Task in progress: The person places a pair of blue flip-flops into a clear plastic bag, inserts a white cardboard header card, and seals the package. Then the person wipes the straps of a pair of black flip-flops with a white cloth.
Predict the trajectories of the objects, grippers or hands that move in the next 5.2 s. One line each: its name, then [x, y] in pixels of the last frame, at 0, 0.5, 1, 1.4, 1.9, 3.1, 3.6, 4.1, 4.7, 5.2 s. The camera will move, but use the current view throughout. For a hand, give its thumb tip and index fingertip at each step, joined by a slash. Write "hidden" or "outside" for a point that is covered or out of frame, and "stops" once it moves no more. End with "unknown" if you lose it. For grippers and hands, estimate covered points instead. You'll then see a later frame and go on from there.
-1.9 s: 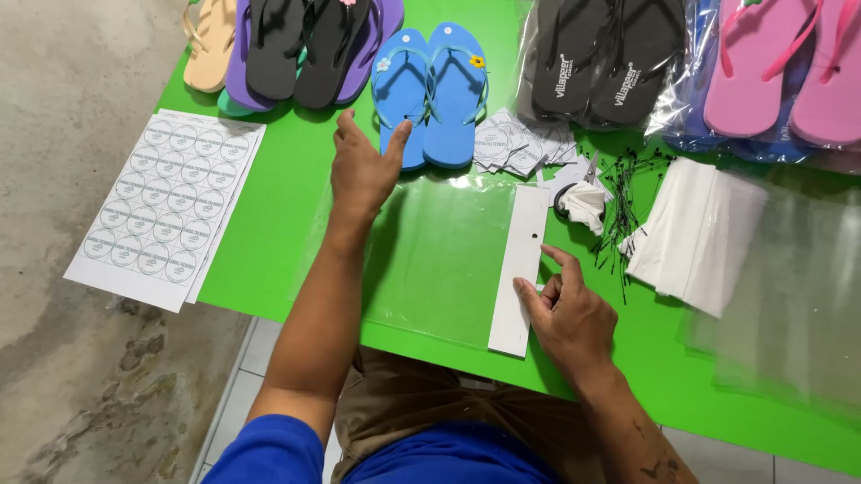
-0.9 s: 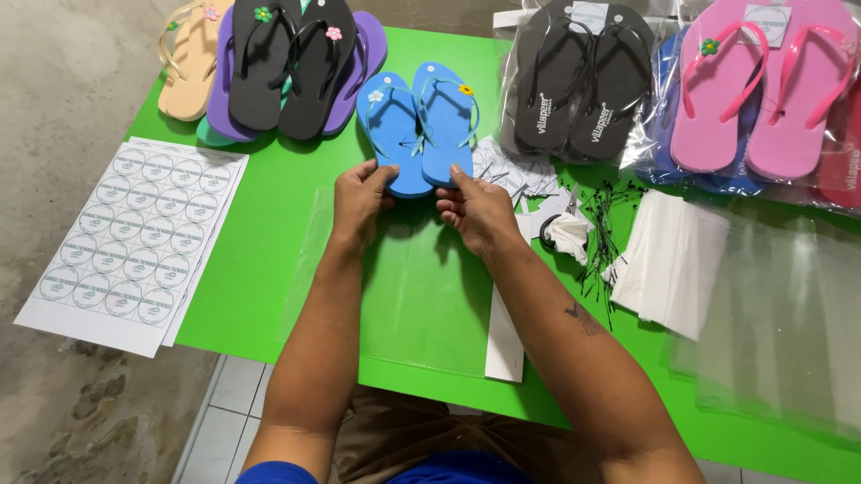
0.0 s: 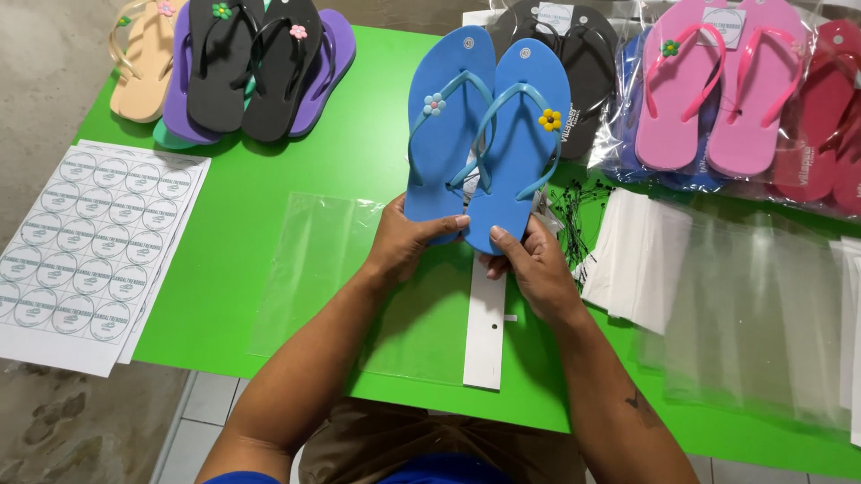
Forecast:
pair of blue flip-flops: [487, 141] [530, 205] [554, 195] [519, 211] [514, 215] [680, 304] [596, 309] [603, 306] [542, 313] [492, 303]
clear plastic bag with white header: [383, 289] [383, 289] [383, 289] [383, 289] [383, 289] [383, 286] [376, 293] [383, 284] [391, 271] [407, 248]
left hand: [468, 221]/[448, 201] [459, 280]/[457, 243] [454, 208]/[454, 189] [450, 185]/[441, 193] [445, 185]/[436, 197] [506, 304]/[483, 249] [482, 296]/[479, 253] [476, 293]/[473, 242] [494, 299]/[504, 239] [467, 317]/[481, 256]
right hand: [494, 230]/[498, 234] [681, 192]/[610, 166] [645, 177]/[642, 190] [617, 186]/[607, 211] [596, 188]/[591, 199] [770, 315]/[776, 296] [674, 290]/[661, 274] [680, 285]/[684, 279] [619, 300]/[628, 292] [561, 312]/[590, 277]

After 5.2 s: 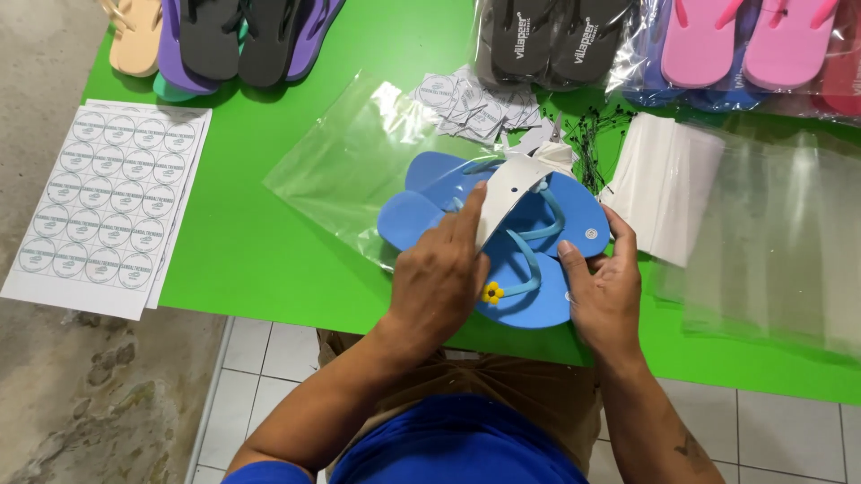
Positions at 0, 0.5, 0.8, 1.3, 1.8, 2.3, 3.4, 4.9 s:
pair of blue flip-flops: [495, 237] [467, 234] [449, 234] [418, 227] [403, 228] [378, 205] [359, 196] [364, 201]
clear plastic bag with white header: [410, 188] [395, 180] [384, 182] [366, 209] [349, 222] [340, 184] [370, 201] [395, 214]
left hand: [468, 250]/[478, 184] [425, 272]/[428, 217] [427, 276]/[431, 220] [455, 292]/[469, 228] [443, 280]/[435, 209] [421, 198]/[405, 143] [495, 249]/[499, 176] [346, 178]/[345, 142]
right hand: [567, 242]/[599, 206] [550, 265]/[549, 253] [502, 267]/[514, 253] [495, 246]/[490, 254] [476, 242]/[463, 260] [449, 254]/[459, 235] [455, 230]/[451, 194] [413, 257]/[433, 184]

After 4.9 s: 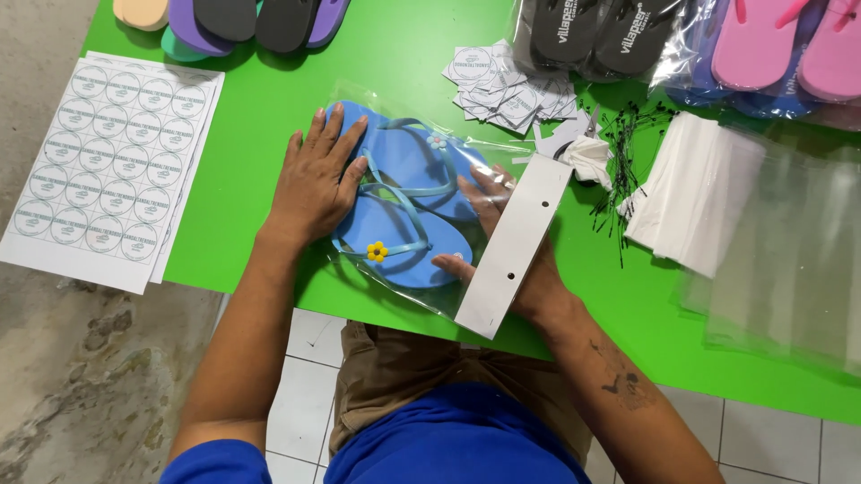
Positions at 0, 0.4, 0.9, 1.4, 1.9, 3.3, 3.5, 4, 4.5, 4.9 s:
clear plastic bag with white header: [424, 208] [425, 209] [422, 209] [412, 205] stops
small square logo label: hidden hidden hidden hidden hidden [504, 158] [526, 203] [598, 230] [535, 206] [495, 190]
left hand: [365, 160]/[365, 121] [372, 162]/[363, 121] [374, 165]/[361, 121] [349, 143]/[316, 102] [456, 65]/[452, 32] [508, 161]/[552, 141] [530, 206]/[572, 175] [508, 302]/[524, 236] [290, 201]/[272, 179] [321, 197]/[283, 179]
right hand: [435, 252]/[461, 175] [435, 261]/[464, 183] [436, 256]/[464, 185] [582, 277]/[570, 255] [566, 295]/[569, 275] [585, 275]/[579, 267] [579, 270]/[562, 257] [615, 245]/[608, 257] [531, 223]/[531, 235] [524, 188]/[521, 201]

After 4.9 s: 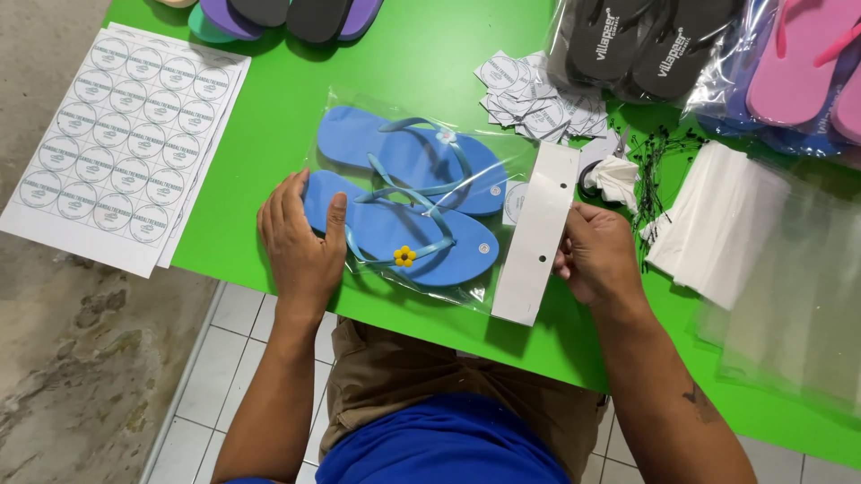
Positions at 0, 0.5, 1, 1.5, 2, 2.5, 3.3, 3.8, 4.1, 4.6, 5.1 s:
pair of blue flip-flops: [405, 199] [405, 199] [405, 199] [405, 199] [424, 236] [446, 291] [477, 290] [492, 292] [493, 295] [488, 292] [483, 269]
clear plastic bag with white header: [430, 206] [430, 206] [430, 206] [434, 213] [450, 239] [480, 282] [494, 270] [506, 273] [504, 278] [500, 275] [489, 250]
small square logo label: [519, 204] [475, 210] [478, 218] [481, 221] [499, 235] [513, 257] [500, 215] [506, 213] [506, 215] [500, 215] [485, 188]
left hand: [344, 197]/[306, 175] [345, 197]/[309, 176] [349, 199]/[309, 177] [353, 203]/[312, 178] [409, 146]/[378, 96] [532, 186]/[521, 193] [452, 146]/[448, 167] [459, 145]/[459, 170] [456, 153]/[449, 185] [463, 147]/[455, 177] [432, 131]/[436, 161]
right hand: [550, 205]/[545, 218] [494, 216]/[499, 225] [498, 229]/[505, 231] [540, 225]/[561, 235] [551, 230]/[555, 187] [570, 223]/[560, 191] [605, 176]/[591, 202] [603, 178]/[593, 205] [605, 179]/[591, 209] [597, 181]/[574, 197] [580, 194]/[555, 222]

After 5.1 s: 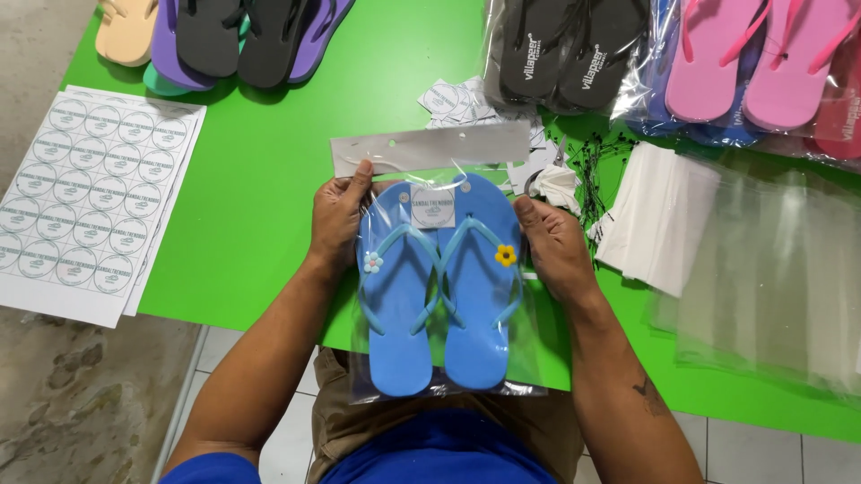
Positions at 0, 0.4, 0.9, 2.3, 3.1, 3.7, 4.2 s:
pair of blue flip-flops: [437, 282] [400, 199] [405, 201] outside outside stops
clear plastic bag with white header: [437, 263] [385, 180] [390, 182] outside stops
small square logo label: [433, 206] [342, 140] [343, 139] hidden hidden hidden outside
left hand: [373, 158]/[382, 185] [270, 143]/[301, 155] [268, 146]/[299, 158] [316, 143]/[331, 136] [359, 153]/[365, 159] [343, 132]/[350, 140] [230, 73]/[236, 76]
right hand: [520, 203]/[503, 230] [529, 222]/[470, 239] [446, 249]/[438, 261] [594, 24]/[585, 45] [455, 285]/[489, 272] [479, 259]/[500, 259] [482, 264]/[500, 258]

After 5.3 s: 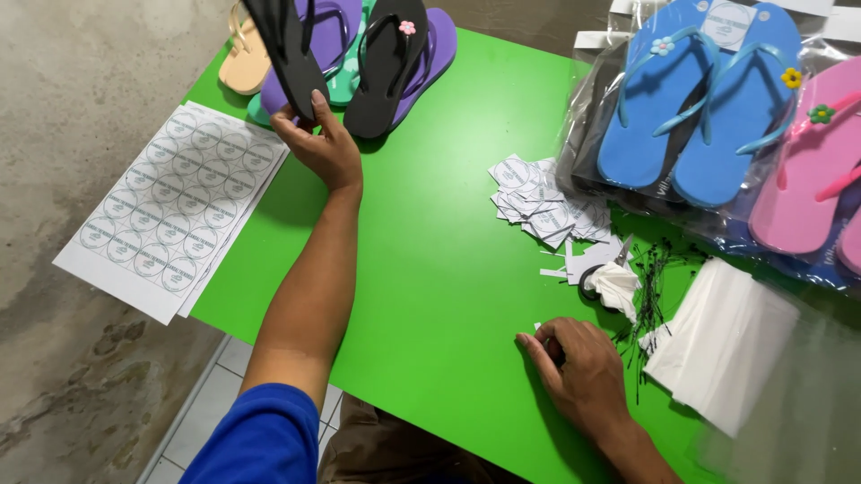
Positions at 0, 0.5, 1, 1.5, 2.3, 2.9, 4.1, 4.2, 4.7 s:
black flip-flop with green flower: [285, 47] [629, 249] [546, 291] [532, 292] [532, 296] [523, 290] [509, 275] [513, 285] [527, 340]
black flip-flop with pink flower: [386, 65] [386, 65] [386, 65] [406, 64] [460, 124] [457, 140] [449, 132] stops
purple flip-flop: [422, 65] [422, 65] [422, 65] [422, 65] [422, 110] [390, 111] stops
left hand: [313, 97]/[301, 107] [573, 361]/[552, 339] [421, 145]/[362, 116] [411, 120]/[360, 86] [446, 181]/[424, 140] [489, 223]/[488, 194] [527, 227]/[512, 236] [534, 238]/[520, 243] [541, 297]/[542, 300]
right hand: [522, 344]/[541, 343] [594, 335]/[608, 304] [533, 343]/[535, 360] [529, 348]/[531, 354] [531, 348]/[534, 363] [522, 342]/[532, 364] [644, 298]/[646, 286] [648, 286]/[674, 274] [628, 291]/[647, 308]

